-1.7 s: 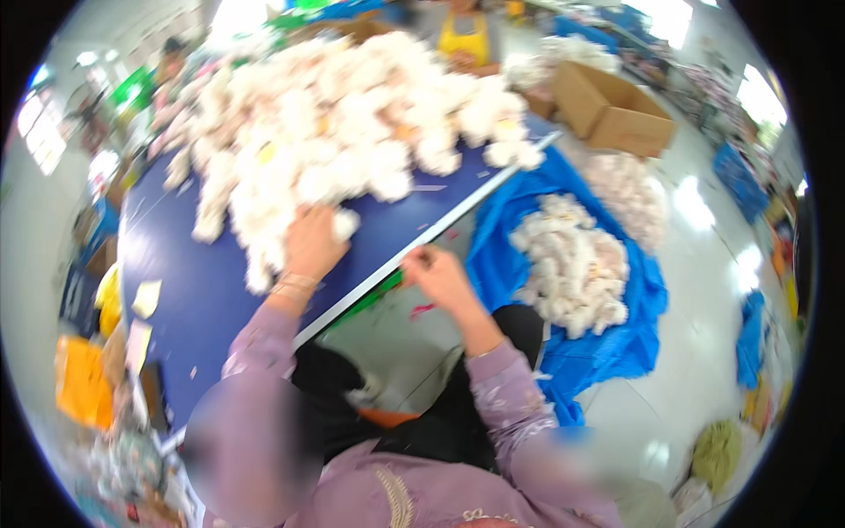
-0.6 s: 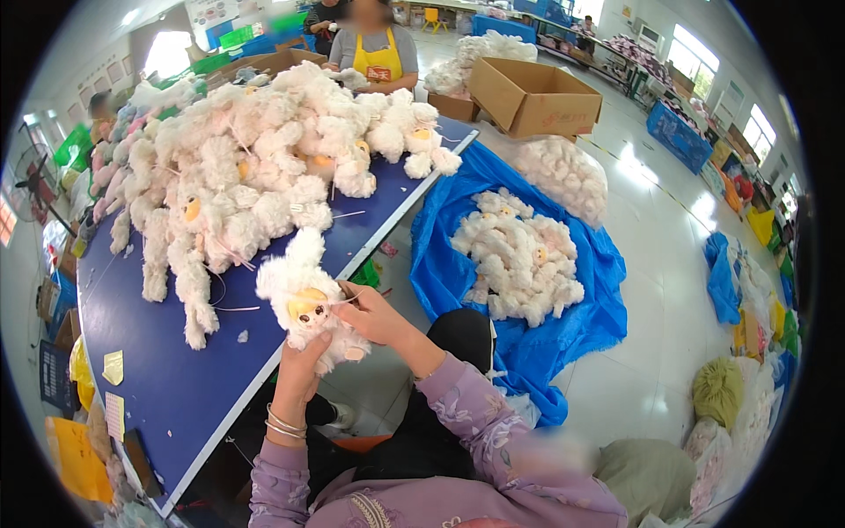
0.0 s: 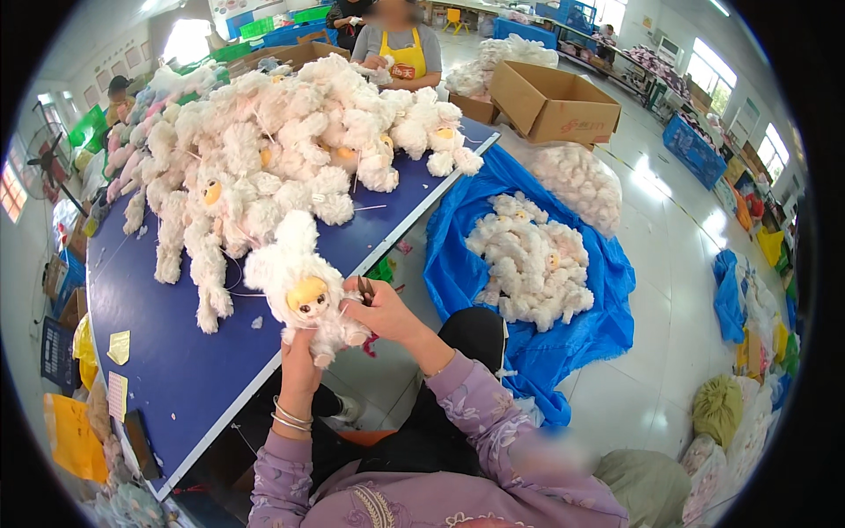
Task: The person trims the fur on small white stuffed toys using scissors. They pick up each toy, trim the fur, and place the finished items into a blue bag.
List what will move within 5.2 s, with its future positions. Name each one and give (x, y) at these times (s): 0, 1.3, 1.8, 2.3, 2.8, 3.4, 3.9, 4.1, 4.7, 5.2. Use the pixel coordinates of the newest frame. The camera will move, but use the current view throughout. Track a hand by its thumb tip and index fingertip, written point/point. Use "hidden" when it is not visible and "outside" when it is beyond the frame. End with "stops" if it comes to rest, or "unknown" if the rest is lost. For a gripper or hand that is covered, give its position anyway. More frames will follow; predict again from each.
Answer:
small dark scissors: (364, 290) (352, 297) (359, 288) (362, 288) (365, 283) (361, 288) (381, 270) (379, 271) (370, 278) (370, 279)
white plush bunny toy: (310, 297) (310, 305) (311, 300) (315, 304) (314, 302) (315, 308) (303, 310) (299, 311) (314, 318) (312, 318)
left hand: (312, 325)/(315, 306) (309, 331)/(307, 308) (319, 319)/(325, 306) (328, 323)/(337, 313) (327, 323)/(328, 304) (327, 323)/(334, 308) (327, 323)/(336, 309) (328, 329)/(328, 310) (331, 331)/(334, 317) (329, 331)/(340, 324)
right hand: (341, 305)/(339, 300) (341, 316)/(330, 304) (340, 304)/(343, 302) (339, 301)/(347, 304) (340, 299)/(347, 303) (340, 297)/(345, 304) (364, 266)/(359, 281) (362, 268)/(358, 281) (350, 279)/(349, 287) (349, 282)/(348, 291)

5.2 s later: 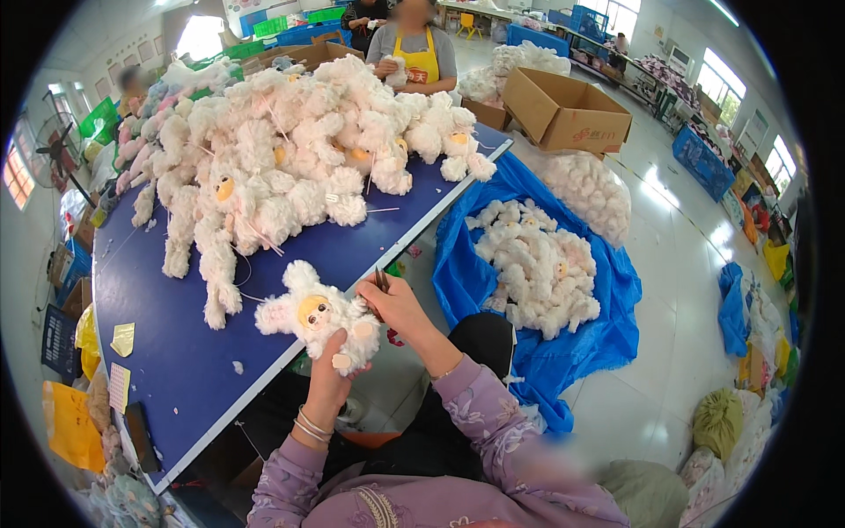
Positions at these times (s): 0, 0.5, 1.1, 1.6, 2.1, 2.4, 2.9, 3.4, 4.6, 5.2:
small dark scissors: (382, 281) (379, 280) (566, 26) (350, 298) (358, 301) (351, 294) (354, 296) (350, 299) (391, 255) (359, 281)
white plush bunny toy: (322, 318) (320, 316) (324, 325) (323, 327) (303, 304) (302, 305) (307, 305) (305, 306) (557, 192) hidden
left hand: (338, 331)/(349, 325) (331, 330)/(344, 322) (341, 347)/(347, 333) (349, 366)/(346, 346) (312, 334)/(313, 318) (311, 336)/(312, 319) (310, 342)/(308, 323) (307, 342)/(296, 318) (245, 309)/(226, 283) (241, 309)/(221, 296)
right hand: (360, 284)/(359, 293) (358, 284)/(359, 293) (533, 35)/(533, 30) (333, 314)/(335, 307) (338, 317)/(336, 303) (336, 312)/(333, 304) (339, 318)/(328, 308) (338, 322)/(321, 308) (383, 253)/(375, 257) (340, 292)/(344, 297)

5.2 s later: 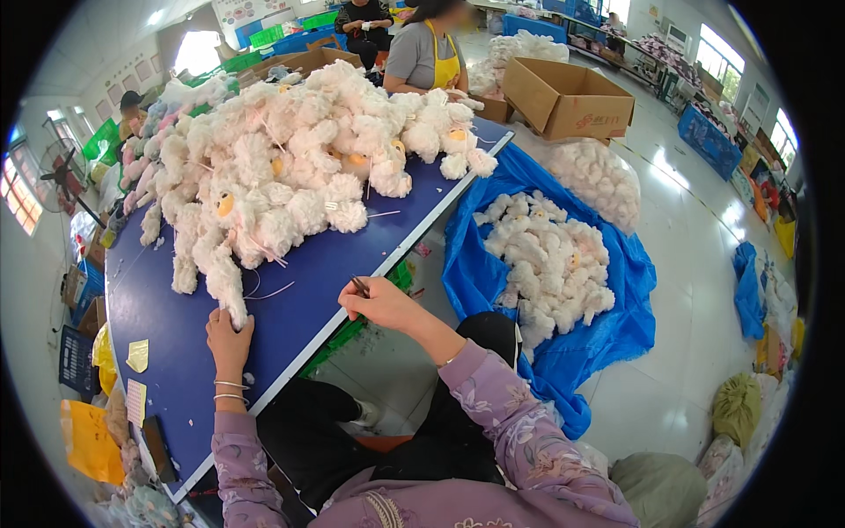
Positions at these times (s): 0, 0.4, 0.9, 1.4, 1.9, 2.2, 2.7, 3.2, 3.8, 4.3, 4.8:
small dark scissors: (360, 288) (360, 291) (348, 306) (366, 296) (357, 309) hidden hidden hidden hidden hidden hidden
white plush bunny toy: (222, 275) (241, 294) (300, 355) (302, 283) (277, 278) (296, 263) (305, 292) (291, 315) (289, 341) (311, 327) (321, 348)
left hand: (249, 321)/(229, 310) (241, 327)/(233, 324) (255, 314)/(258, 306) (239, 251)/(245, 236) (218, 247)/(239, 217) (228, 257)/(246, 224) (295, 266)/(294, 249) (254, 271)/(256, 255) (245, 314)/(244, 308) (265, 308)/(264, 299) (291, 353)/(293, 335)
right hand: (343, 300)/(347, 305) (341, 303)/(347, 308) (334, 319)/(329, 315) (350, 310)/(329, 288) (351, 308)/(325, 301) (362, 288)/(339, 275) (358, 319)/(346, 282) (359, 330)/(344, 301) (376, 322)/(353, 299) (378, 313)/(356, 291) (374, 320)/(352, 301)

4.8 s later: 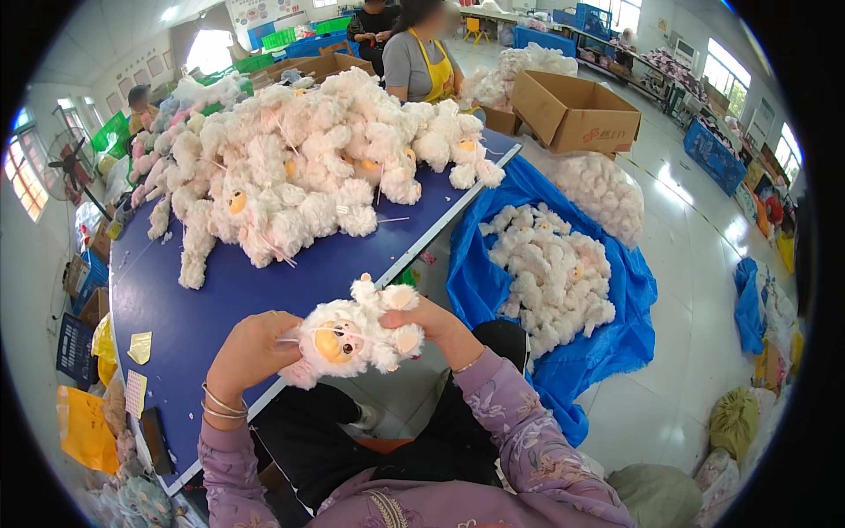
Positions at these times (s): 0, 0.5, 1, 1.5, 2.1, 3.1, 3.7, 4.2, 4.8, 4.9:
white plush bunny toy: (343, 337) (342, 329) (342, 332) (341, 331) (338, 335) (327, 339) (323, 338) (316, 306) stops
left hand: (299, 350)/(302, 332) (296, 337)/(295, 329) (299, 343)/(298, 334) (295, 339)/(298, 331) (282, 346)/(279, 340) (258, 340)/(264, 344) (240, 321)/(253, 328) (285, 293)/(296, 271) (256, 269)/(267, 257) (264, 270)/(274, 260)
right hand: (382, 321)/(361, 302) (383, 317)/(362, 294) (380, 323)/(358, 302) (379, 323)/(358, 303) (383, 320)/(360, 301) (379, 324)/(357, 305) (376, 329)/(358, 313) (358, 328)/(348, 301) stops

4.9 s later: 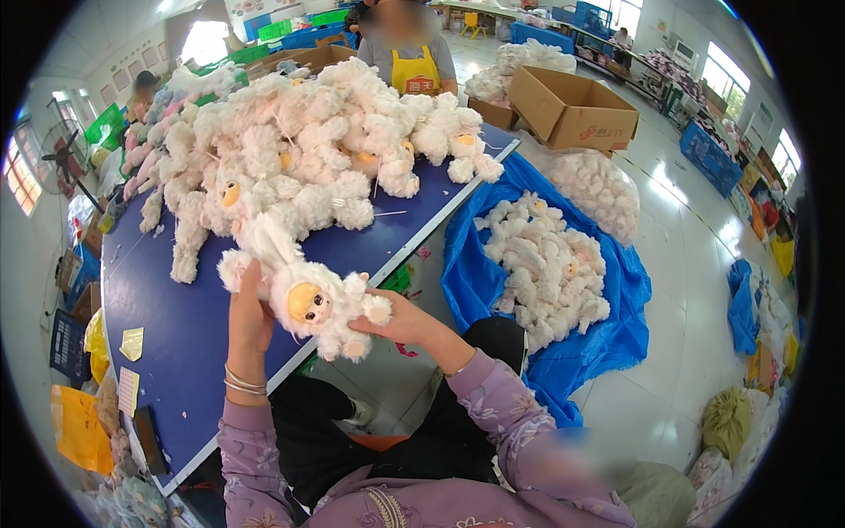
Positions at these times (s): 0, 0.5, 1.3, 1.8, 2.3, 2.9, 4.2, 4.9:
white plush bunny toy: (308, 296) (314, 287) (307, 312) (311, 318) (313, 314) (310, 309) (328, 293) (342, 283)
left hand: (258, 265)/(267, 254) (270, 263)/(285, 254) (276, 293)/(271, 277) (280, 309)/(274, 290) (285, 301)/(286, 289) (290, 284)/(309, 277) (224, 259)/(265, 235) (238, 297)/(285, 275)
right hand: (350, 325)/(344, 301) (358, 318)/(349, 294) (354, 340)/(355, 316) (356, 334)/(357, 307) (355, 320)/(356, 300) (350, 330)/(348, 310) (379, 318)/(375, 311) (384, 314)/(380, 309)

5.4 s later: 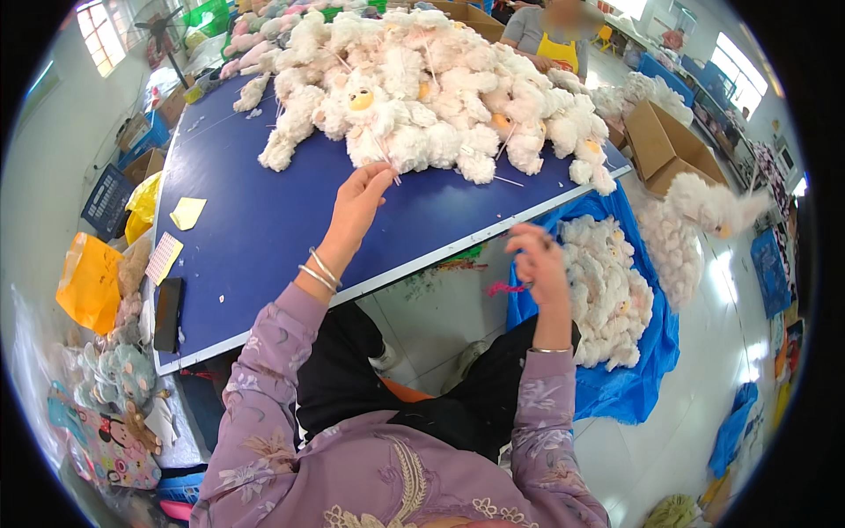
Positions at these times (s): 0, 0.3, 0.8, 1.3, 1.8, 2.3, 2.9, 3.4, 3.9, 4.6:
small dark scissors: (545, 243) (498, 249) (490, 244) (484, 239) (475, 253) hidden hidden hidden hidden hidden
white plush bunny toy: (445, 145) (445, 145) (433, 162) (409, 175) (429, 202) (410, 219) (409, 219) (411, 225) (409, 229) (431, 215)
left hand: (385, 175)/(391, 171) (460, 173)/(460, 144) (420, 168)/(432, 146) (395, 170)/(409, 139) (416, 191)/(428, 185) (402, 185)/(414, 186) (398, 182)/(409, 179) (390, 180)/(397, 176) (376, 175)/(386, 167) (341, 155)/(388, 151)
right hand: (528, 238)/(520, 229) (482, 250)/(478, 250) (478, 242)/(465, 244) (469, 237)/(455, 230) (449, 246)/(463, 220) (433, 261)/(441, 237) (444, 262)/(451, 231) (435, 264)/(442, 245) (439, 267)/(446, 248) (464, 258)/(473, 235)

